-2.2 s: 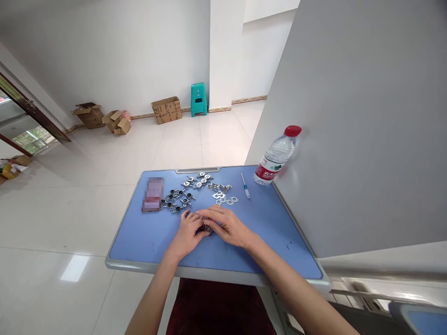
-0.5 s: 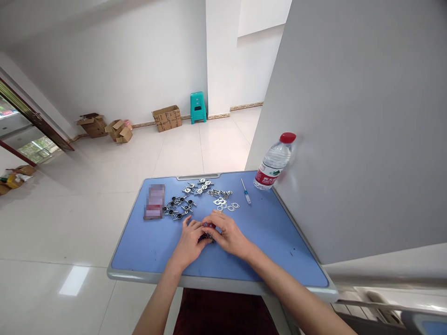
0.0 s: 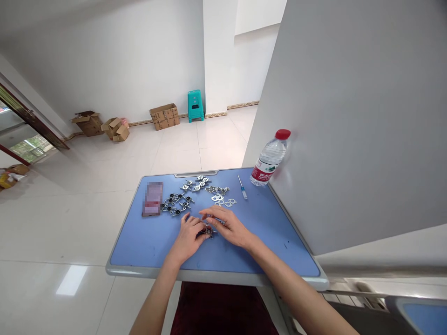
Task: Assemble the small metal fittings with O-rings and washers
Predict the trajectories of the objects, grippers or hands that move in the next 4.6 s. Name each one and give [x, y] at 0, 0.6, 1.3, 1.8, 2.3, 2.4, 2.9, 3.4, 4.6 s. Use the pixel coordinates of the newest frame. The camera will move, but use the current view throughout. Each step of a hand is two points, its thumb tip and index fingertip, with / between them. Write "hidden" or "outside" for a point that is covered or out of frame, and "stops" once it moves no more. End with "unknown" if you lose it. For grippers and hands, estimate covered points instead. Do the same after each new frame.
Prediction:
right hand: [207, 219]/[199, 215] [208, 218]/[201, 219] [208, 216]/[203, 214] [209, 217]/[204, 216] [207, 223]/[198, 226] [206, 222]/[200, 226] [203, 222]/[207, 225] [205, 223]/[207, 225] [210, 217]/[216, 219]

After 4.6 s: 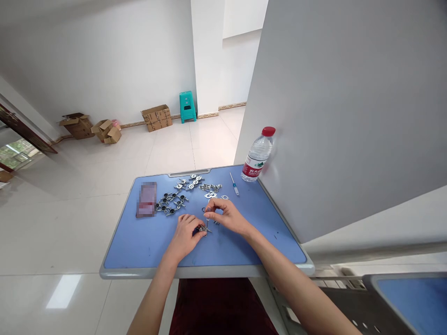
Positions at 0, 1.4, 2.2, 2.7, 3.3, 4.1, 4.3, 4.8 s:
small purple-handled screwdriver: [207, 218] [207, 218] [204, 218] [204, 218] [204, 220] [204, 218] [204, 217] [225, 191]
right hand: [204, 213]/[210, 215] [203, 220]/[211, 219] [202, 219]/[205, 220] [201, 220]/[204, 221] [199, 223]/[196, 226] [198, 221]/[198, 224] [198, 221]/[199, 224] [224, 186]/[224, 188]

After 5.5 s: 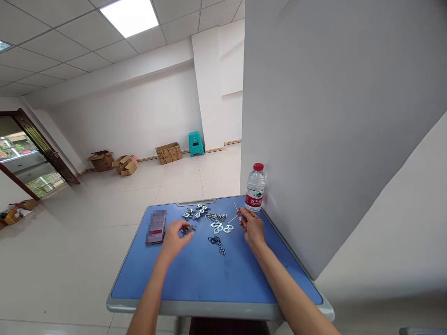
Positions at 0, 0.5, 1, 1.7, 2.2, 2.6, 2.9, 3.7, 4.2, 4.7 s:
metal valve fitting with black centre: [187, 229] [178, 215] [186, 212] stops
metal valve fitting with black centre: [180, 237] [180, 237] [180, 237] [179, 242] [200, 261] [203, 263] stops
left hand: [192, 232]/[191, 229] [179, 213]/[176, 209] [185, 209]/[184, 210] [181, 243]/[183, 237] [199, 265]/[205, 260] [203, 269]/[208, 255] [204, 268]/[210, 263] [204, 267]/[208, 264] [205, 268]/[205, 264] [204, 269]/[204, 266]
right hand: [239, 207]/[240, 210] [238, 207]/[240, 210] [238, 207]/[240, 210] [239, 207]/[241, 210] [239, 207]/[241, 211] [239, 207]/[240, 211] [237, 207]/[238, 211] [221, 221]/[224, 226] [223, 221]/[225, 225] [228, 217]/[225, 217]

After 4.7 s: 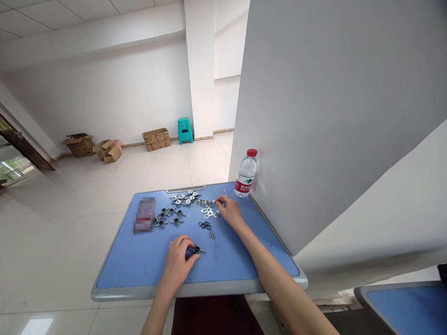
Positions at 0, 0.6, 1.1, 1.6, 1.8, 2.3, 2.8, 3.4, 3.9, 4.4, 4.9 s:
small purple-handled screwdriver: [221, 204] hidden hidden hidden hidden hidden hidden hidden [210, 246] [210, 250] [210, 252]
small silver metal insert: hidden [202, 202] [201, 225] [201, 250] [200, 250] hidden hidden hidden hidden hidden hidden
right hand: [218, 203]/[215, 203] [204, 204]/[204, 206] [206, 224]/[208, 228] [205, 249]/[205, 254] [204, 252]/[204, 256] [201, 247]/[205, 254] [213, 222]/[211, 224] [212, 221]/[211, 225] [203, 253]/[205, 259] [202, 253]/[205, 262] [208, 251]/[203, 260]

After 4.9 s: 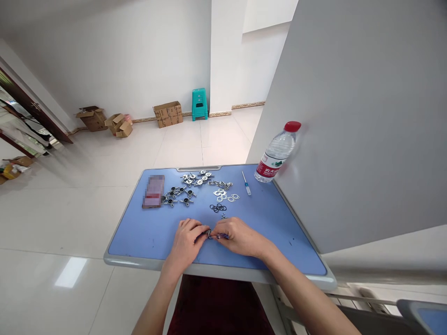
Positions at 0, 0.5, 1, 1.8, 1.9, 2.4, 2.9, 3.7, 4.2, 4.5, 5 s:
small purple-handled screwdriver: [220, 235] [219, 234] [224, 224] [222, 231] [221, 232] [221, 229] [233, 213] [242, 205] [247, 200] stops
left hand: [205, 231]/[212, 229] [206, 233]/[211, 229] [207, 233]/[209, 228] [205, 232]/[208, 230] [205, 233]/[208, 230] [204, 231]/[205, 232] [203, 230]/[206, 229] [197, 226]/[200, 226] stops
right hand: [218, 234]/[211, 242] [216, 232]/[212, 237] [222, 223]/[214, 227] [217, 230]/[213, 236] [218, 231]/[212, 237] [220, 228]/[215, 234] [229, 210]/[223, 213] [235, 201]/[232, 199] [244, 205]/[242, 205] stops

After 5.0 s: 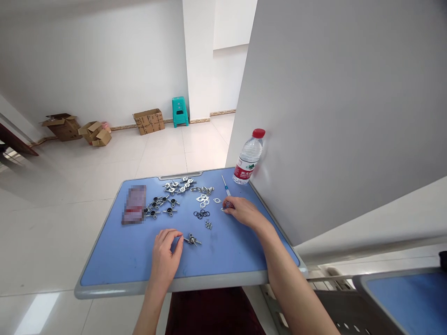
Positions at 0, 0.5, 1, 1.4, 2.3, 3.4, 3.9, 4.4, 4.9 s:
small purple-handled screwdriver: [228, 205] [230, 206] [206, 220] [205, 225] [210, 232] [203, 234] [208, 229] [206, 241] [205, 242]
oval silver washer: [223, 209] [225, 210] [194, 221] [193, 228] [199, 240] [193, 240] stops
left hand: [179, 237]/[182, 238] [179, 237]/[183, 238] [188, 228]/[191, 226] [190, 228]/[193, 235] [193, 244]/[194, 238] [186, 246]/[194, 237] [190, 242]/[194, 237] stops
right hand: [228, 210]/[224, 209] [228, 210]/[227, 210] [195, 222]/[194, 226] [199, 225]/[196, 230] [202, 239]/[203, 244] [197, 237]/[199, 242] [200, 232]/[203, 238] [203, 246]/[203, 247] [205, 243]/[205, 246]

